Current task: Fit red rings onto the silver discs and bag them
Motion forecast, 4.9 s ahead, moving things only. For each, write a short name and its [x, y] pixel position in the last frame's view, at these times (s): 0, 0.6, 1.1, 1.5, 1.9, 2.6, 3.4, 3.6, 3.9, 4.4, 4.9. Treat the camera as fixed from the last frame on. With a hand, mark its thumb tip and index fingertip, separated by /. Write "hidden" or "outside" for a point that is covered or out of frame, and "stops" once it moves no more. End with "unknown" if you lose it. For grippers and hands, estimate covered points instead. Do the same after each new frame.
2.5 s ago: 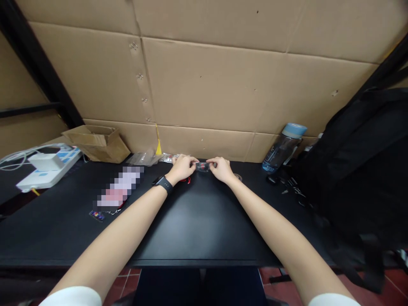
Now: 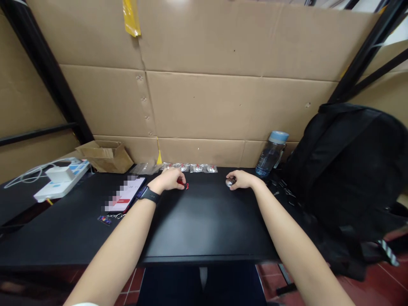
silver disc: [229, 182] [228, 185] [228, 185] [228, 183] [222, 177] [209, 171] [206, 171] [206, 171] [207, 171] [207, 174] [208, 175]
small red ring: [187, 186] [192, 187] [198, 185] [199, 186] [200, 183] [202, 170] [205, 171] [204, 171] [205, 171] [206, 174] [208, 175]
left hand: [184, 186]/[184, 184] [192, 187]/[190, 188] [197, 185]/[196, 184] [199, 186]/[198, 186] [201, 184]/[200, 184] [201, 170]/[202, 171] [203, 171]/[204, 172] [203, 172]/[205, 172] [203, 172]/[205, 171] [204, 175]/[205, 175] [205, 176]/[206, 176]
right hand: [232, 189]/[226, 179] [231, 190]/[226, 182] [232, 190]/[227, 182] [233, 189]/[227, 182] [226, 185]/[222, 175] [212, 177]/[212, 166] [208, 179]/[210, 169] [207, 180]/[209, 169] [207, 180]/[209, 169] [206, 182]/[208, 177] [208, 177]/[208, 178]

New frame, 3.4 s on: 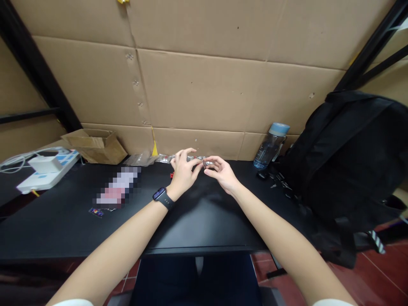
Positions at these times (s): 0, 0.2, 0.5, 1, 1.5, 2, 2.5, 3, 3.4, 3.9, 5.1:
silver disc: [204, 163] [204, 163] [204, 163] [204, 167] [206, 168] [205, 175] [204, 181] [208, 183] stops
small red ring: [202, 163] [202, 163] [202, 164] [204, 167] [205, 168] [206, 174] [207, 178] [209, 181] stops
small red ring: hidden hidden hidden hidden hidden hidden hidden [179, 176] [178, 178] [179, 177] [188, 174]
left hand: [201, 164]/[202, 164] [200, 164]/[202, 164] [201, 164]/[202, 163] [201, 167]/[202, 167] [203, 169]/[203, 169] [204, 174]/[204, 168] [201, 177]/[203, 169] [177, 177]/[177, 174] [176, 179]/[178, 175] [176, 177]/[178, 175] [188, 175]/[187, 174]
right hand: [205, 172]/[207, 161] [205, 172]/[207, 161] [205, 172]/[207, 162] [203, 175]/[206, 170] [206, 170]/[206, 171] [206, 176]/[207, 178] [209, 178]/[209, 179] [226, 182]/[222, 175] [229, 183]/[221, 174] [229, 182]/[221, 172] [222, 180]/[215, 170]

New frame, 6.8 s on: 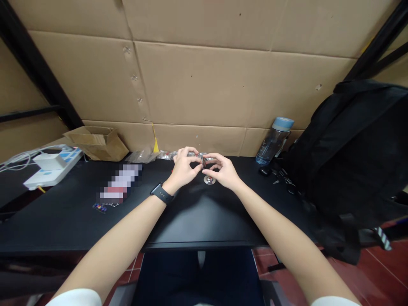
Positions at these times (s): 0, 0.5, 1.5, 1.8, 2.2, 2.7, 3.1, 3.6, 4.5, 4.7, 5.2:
silver disc: [209, 179] [209, 179] [209, 179] [209, 179] [208, 180] [210, 180] [210, 180] [210, 180] [210, 180] [210, 180] [220, 184]
silver disc: [204, 162] [206, 162] [205, 172] [203, 175] [199, 184] stops
small red ring: [211, 177] [211, 177] [211, 177] [211, 177] [211, 177] [211, 177] [211, 177] [211, 177] [211, 177] [211, 178] [222, 182]
small red ring: [202, 162] [204, 161] [208, 170] [207, 171] [201, 180] [199, 179] [199, 179] [199, 179] [199, 179] [200, 178] hidden
small clear plastic bag: hidden hidden hidden hidden hidden hidden [145, 155] [145, 156] [206, 165] stops
left hand: [203, 164]/[204, 165] [202, 163]/[203, 163] [207, 175]/[207, 170] [205, 178]/[206, 173] [201, 180]/[201, 181] [166, 158]/[162, 151] [144, 157]/[138, 149] [134, 156]/[135, 151] [201, 170]/[201, 168] [199, 178]/[196, 177] [198, 179]/[197, 184]
right hand: [204, 173]/[205, 158] [205, 171]/[208, 163] [210, 168]/[210, 169] [211, 168]/[210, 169] [205, 177]/[205, 178] [212, 175]/[209, 171] [213, 175]/[210, 170] [213, 175]/[210, 170] [212, 180]/[210, 179] [213, 179]/[212, 180] [224, 183]/[223, 184]

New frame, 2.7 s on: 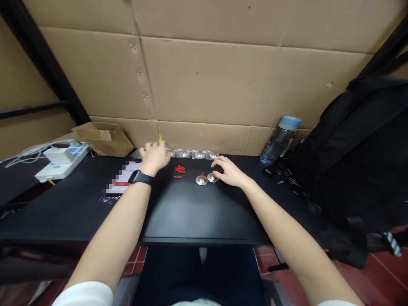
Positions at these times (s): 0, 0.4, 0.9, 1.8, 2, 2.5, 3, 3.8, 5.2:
silver disc: [212, 178] [212, 178] [212, 178] [213, 178] [213, 178] [223, 183] [223, 183] [212, 161] [224, 171]
silver disc: [201, 180] [201, 180] [201, 180] [201, 180] [203, 180] [203, 181] [204, 185] [209, 161] [222, 172]
small red ring: [214, 175] [214, 175] [214, 175] [214, 175] [214, 176] [225, 180] [224, 180] [214, 160] hidden
small red ring: [202, 176] [202, 176] [202, 176] [202, 176] [203, 176] hidden hidden [207, 160] hidden
small clear plastic bag: hidden [149, 152] [149, 152] [210, 162] stops
left hand: [170, 154]/[166, 148] [148, 153]/[142, 145] [139, 152]/[139, 148] [204, 168]/[204, 166] [202, 175]/[199, 175] [201, 177]/[200, 182] [202, 180]/[201, 185] [207, 161]/[208, 162] [207, 183]/[214, 178]
right hand: [215, 173]/[212, 169] [216, 173]/[213, 168] [216, 173]/[213, 168] [215, 178]/[213, 177] [216, 177]/[215, 178] [227, 182]/[226, 182] [228, 181]/[228, 184] [213, 161]/[215, 162] [224, 180]/[218, 170]

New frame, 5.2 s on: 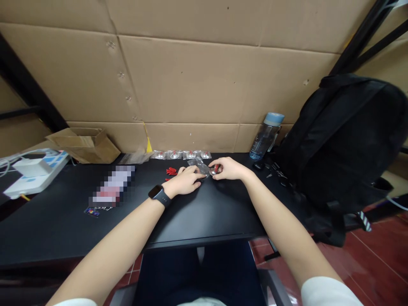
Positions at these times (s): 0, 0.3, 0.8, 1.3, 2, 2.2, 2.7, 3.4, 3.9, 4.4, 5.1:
silver disc: [215, 170] [216, 174] [210, 172] [205, 170] hidden hidden hidden hidden hidden hidden hidden
silver disc: [213, 171] [215, 174] [209, 173] [204, 171] hidden hidden hidden hidden hidden hidden hidden
left hand: [199, 184]/[206, 178] [202, 187]/[211, 183] [202, 190]/[210, 185] [200, 187]/[210, 184] [196, 174]/[198, 170] [194, 169]/[194, 170] [191, 168]/[190, 162] [194, 170]/[194, 164] [195, 174]/[194, 166] [192, 174]/[197, 169] [196, 171]/[195, 160]
right hand: [215, 179]/[209, 170] [217, 183]/[213, 176] [210, 180]/[208, 172] [206, 172]/[209, 165] [209, 171]/[209, 167] [207, 168]/[207, 169] [211, 163]/[211, 167] [204, 174]/[201, 166] [203, 173]/[198, 167] [204, 169]/[199, 169] [203, 168]/[206, 165]

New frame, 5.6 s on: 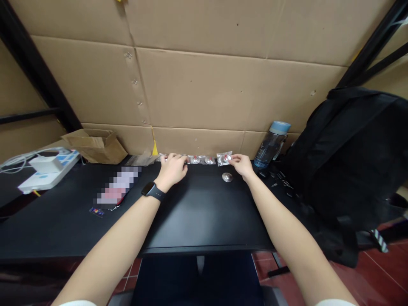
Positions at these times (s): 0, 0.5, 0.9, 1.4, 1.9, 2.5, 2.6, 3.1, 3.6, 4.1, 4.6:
silver disc: [227, 177] [227, 177] [226, 176] [226, 176] [219, 169] [203, 165] [203, 164] [203, 165] [202, 174] [207, 183] [207, 192]
small red ring: hidden [172, 183] [174, 184] [195, 175] [198, 169] [200, 165] [200, 164] [203, 165] [206, 172] [209, 181] [208, 190]
left hand: [186, 166]/[189, 163] [175, 171]/[176, 172] [171, 185]/[173, 183] [193, 174]/[194, 176] [198, 171]/[200, 169] [201, 167]/[201, 167] [201, 167]/[201, 167] [202, 166]/[202, 167] [200, 168]/[204, 165] [195, 179]/[200, 169] [177, 178]/[178, 176]
right hand: [227, 161]/[229, 160] [227, 162]/[227, 162] [225, 183]/[220, 172] [229, 183]/[223, 174] [220, 177]/[216, 167] [204, 175]/[204, 162] [203, 175]/[204, 163] [206, 167]/[206, 168] [206, 173]/[207, 175] [210, 180]/[210, 181] [227, 180]/[223, 173]

